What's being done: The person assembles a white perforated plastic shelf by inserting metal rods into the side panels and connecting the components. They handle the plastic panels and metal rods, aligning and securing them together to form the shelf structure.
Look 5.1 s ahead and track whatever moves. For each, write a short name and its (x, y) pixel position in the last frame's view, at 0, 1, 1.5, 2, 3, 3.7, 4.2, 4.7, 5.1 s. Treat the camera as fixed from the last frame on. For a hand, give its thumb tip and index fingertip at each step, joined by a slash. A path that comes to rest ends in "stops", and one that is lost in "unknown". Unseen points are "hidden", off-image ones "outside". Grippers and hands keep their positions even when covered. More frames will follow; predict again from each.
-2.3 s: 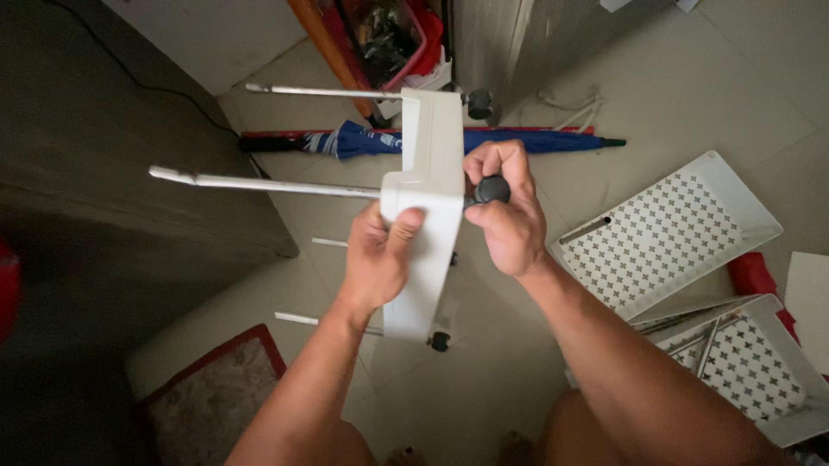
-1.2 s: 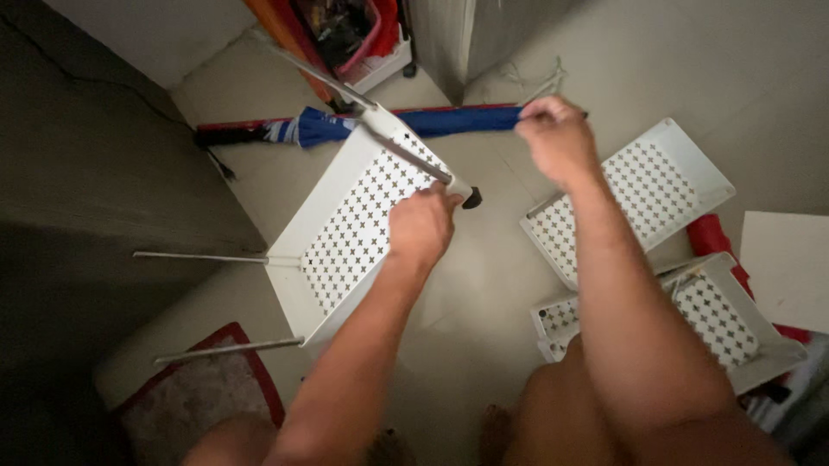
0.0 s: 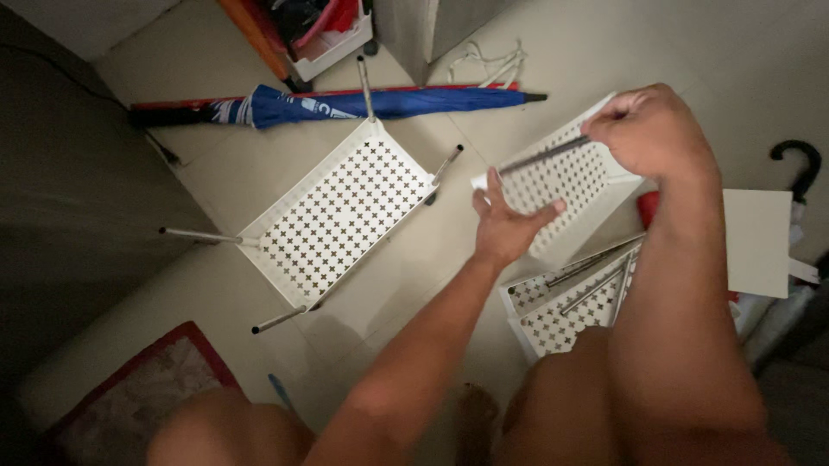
white basket with wheels and four metal rods: (337, 214) (337, 214) (337, 214) (337, 214) (337, 214) (337, 214) (337, 214) (337, 214) (414, 220)
white perforated basket with one metal rod: (563, 181) (357, 193) (274, 194) (345, 100) (259, 238) (297, 169) (317, 134) (242, 217) (210, 224)
left hand: (558, 211)/(481, 176) (230, 244)/(240, 199) (79, 186)/(103, 140) outside (273, 294)/(67, 200) (201, 256)/(163, 191) (221, 238)/(187, 163) (415, 214)/(362, 206) (182, 164)/(206, 128)
right hand: (594, 128)/(596, 123) (596, 43)/(574, 26) (498, 81)/(472, 86) (505, 72)/(475, 78) (504, 117)/(489, 111) (450, 128)/(445, 109) (619, 27)/(499, 48) (429, 145)/(396, 128) (352, 200)/(328, 169)

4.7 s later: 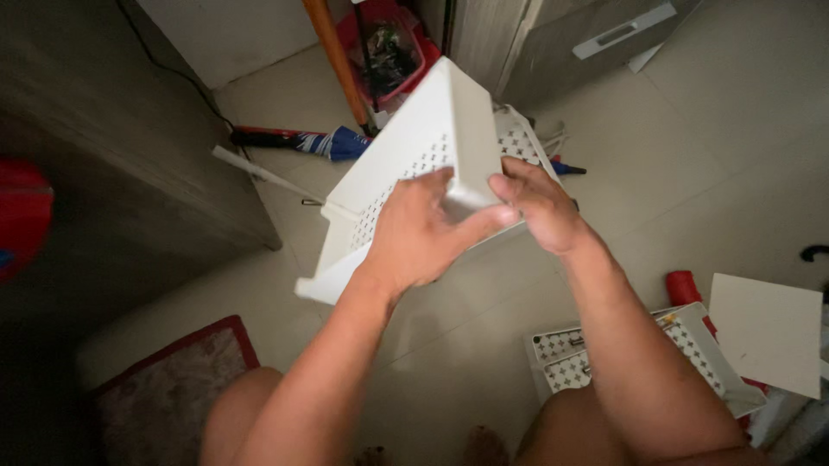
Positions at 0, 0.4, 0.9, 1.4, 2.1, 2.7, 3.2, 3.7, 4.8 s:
white basket with wheels and four metal rods: (518, 142) (466, 252) (468, 223) (515, 212) (562, 207) (578, 213) (551, 215) (505, 262) (525, 260)
white perforated basket with one metal rod: (408, 175) (383, 184) (332, 142) (329, 149) (356, 165) (394, 217) (386, 155) (384, 148) (344, 208)
left hand: (479, 230)/(438, 220) (348, 159)/(359, 144) (318, 146)/(321, 139) (327, 148)/(324, 140) (366, 164)/(367, 158) (393, 190)/(395, 185) (380, 139)/(390, 124) (342, 165)/(362, 147) (347, 149)/(346, 156)
right hand: (499, 180)/(474, 169) (432, 214)/(419, 190) (401, 185)/(396, 179) (396, 187)/(401, 191) (420, 192)/(426, 201) (427, 199)/(432, 204) (414, 211)/(424, 210) (479, 131)/(477, 110) (431, 173)/(424, 159)

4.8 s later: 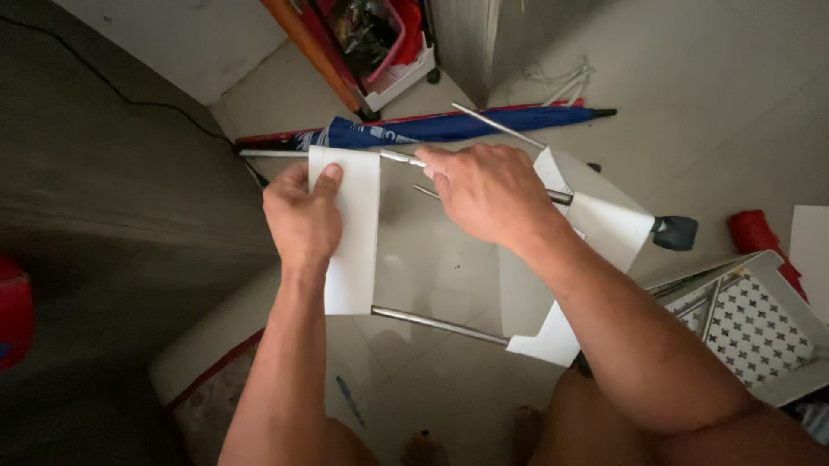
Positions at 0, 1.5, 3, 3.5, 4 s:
white basket with wheels and four metal rods: (563, 259) (531, 237) (363, 309) (238, 316) (270, 335)
white perforated basket with one metal rod: (347, 230) (388, 241) (391, 182) (421, 171) (424, 170)
left hand: (334, 165)/(336, 170) (346, 192)/(327, 170) (333, 225)/(330, 211) (380, 236)/(387, 219) (427, 280)/(427, 258)
right hand: (435, 174)/(424, 156) (503, 120)/(509, 156) (325, 141)/(358, 119) (492, 121)/(486, 136) (488, 136)/(491, 154)

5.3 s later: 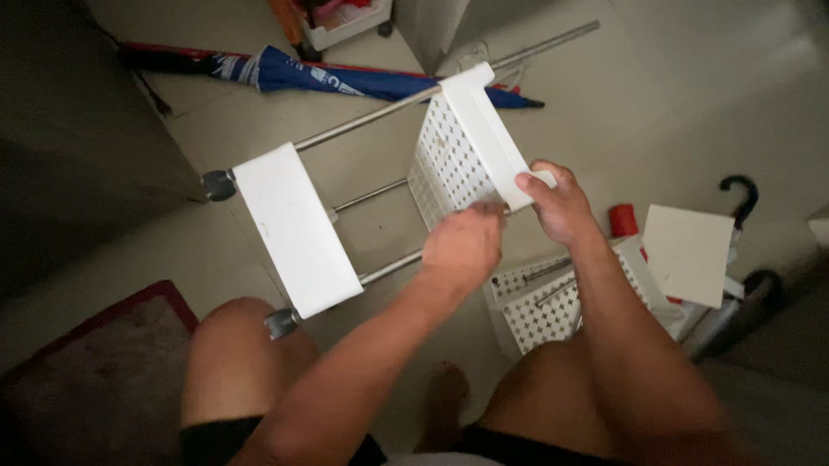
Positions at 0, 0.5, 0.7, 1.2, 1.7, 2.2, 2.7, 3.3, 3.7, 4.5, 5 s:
white basket with wheels and four metal rods: (295, 230) (308, 225) (307, 226) (310, 224) (316, 221) (305, 221) (310, 221) (312, 236) (296, 239) (357, 195) (309, 167)
white perforated basket with one metal rod: (464, 149) (471, 150) (471, 148) (474, 146) (479, 148) (472, 149) (470, 144) (484, 194) (490, 189) (491, 98) (455, 96)
left hand: (496, 225)/(492, 224) (503, 222)/(492, 220) (505, 224)/(495, 218) (498, 223)/(492, 218) (495, 224)/(480, 224) (495, 226)/(479, 224) (505, 220)/(489, 217) (436, 137)/(432, 126) (446, 127)/(428, 118) (302, 105)/(304, 88) (345, 137)/(316, 108)
right hand: (519, 176)/(527, 190) (515, 184)/(522, 197) (512, 186)/(519, 199) (513, 183)/(518, 195) (513, 182)/(517, 193) (518, 177)/(523, 189) (512, 176)/(517, 190) (494, 131)/(509, 139) (486, 128)/(488, 125) (392, 174)/(366, 122) outside

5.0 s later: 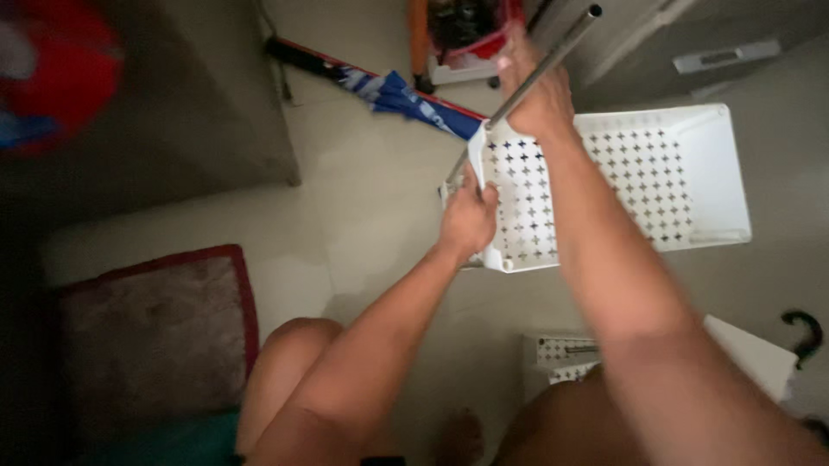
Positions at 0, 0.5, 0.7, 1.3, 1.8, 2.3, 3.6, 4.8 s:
white basket with wheels and four metal rods: (451, 201) (451, 199) (453, 249) (467, 251) (487, 253) (441, 229) (512, 219) (520, 240)
white perforated basket with one metal rod: (609, 185) (613, 178) (583, 184) (534, 186) (554, 184) (565, 199) (625, 187) (664, 207)
left hand: (495, 187)/(475, 156) (497, 195)/(476, 169) (473, 178)/(455, 149) (433, 129)/(432, 109) (446, 150)/(434, 130) (466, 190)/(465, 178) (499, 159)/(489, 147) (567, 153)/(567, 128)
right hand: (508, 65)/(509, 51) (499, 85)/(503, 78) (543, 93)/(557, 59) (635, 96)/(663, 70) (585, 82)/(612, 43) (499, 57)/(504, 36) (637, 209)/(639, 196) (562, 198)/(614, 167)

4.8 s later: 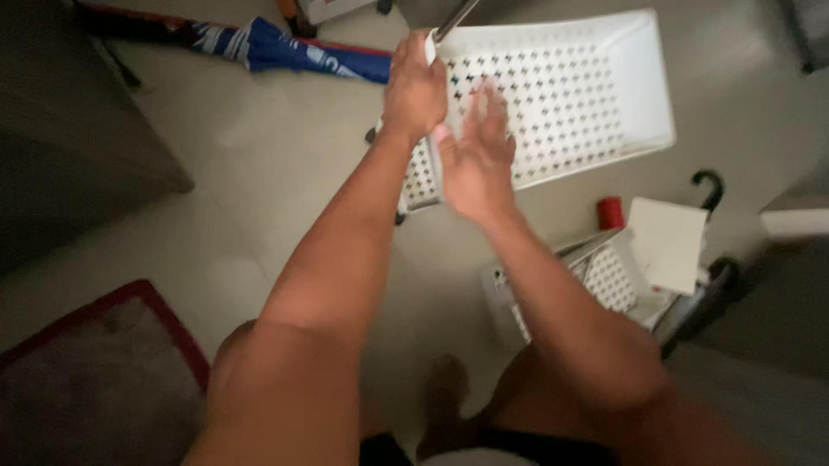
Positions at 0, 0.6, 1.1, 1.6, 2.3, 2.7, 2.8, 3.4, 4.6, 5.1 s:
white basket with wheels and four metal rods: (420, 175) (432, 194) (249, 209) (301, 164) (310, 170) (318, 171) (336, 173) (379, 201) (401, 183) (432, 159)
white perforated basket with one metal rod: (551, 101) (567, 114) (533, 144) (486, 198) (489, 177) (539, 162) (568, 146) (505, 107) (456, 95) (446, 62)
left hand: (441, 62)/(433, 31) (442, 115)/(434, 107) (470, 79)/(464, 61) (464, 115)/(460, 117) (468, 112)/(459, 104) (486, 95)/(472, 87) (491, 83)/(475, 79) (398, 121)/(348, 70) (325, 59)/(306, 14) (311, 32)/(294, 17)
right hand: (440, 120)/(487, 70) (558, 184)/(545, 164) (570, 173)/(557, 163) (523, 188)/(517, 192) (530, 203)/(530, 199) (564, 202)/(577, 185) (580, 198)/(597, 179) (410, 176)/(406, 163) (553, 66)/(562, 42) (597, 99)/(574, 95)

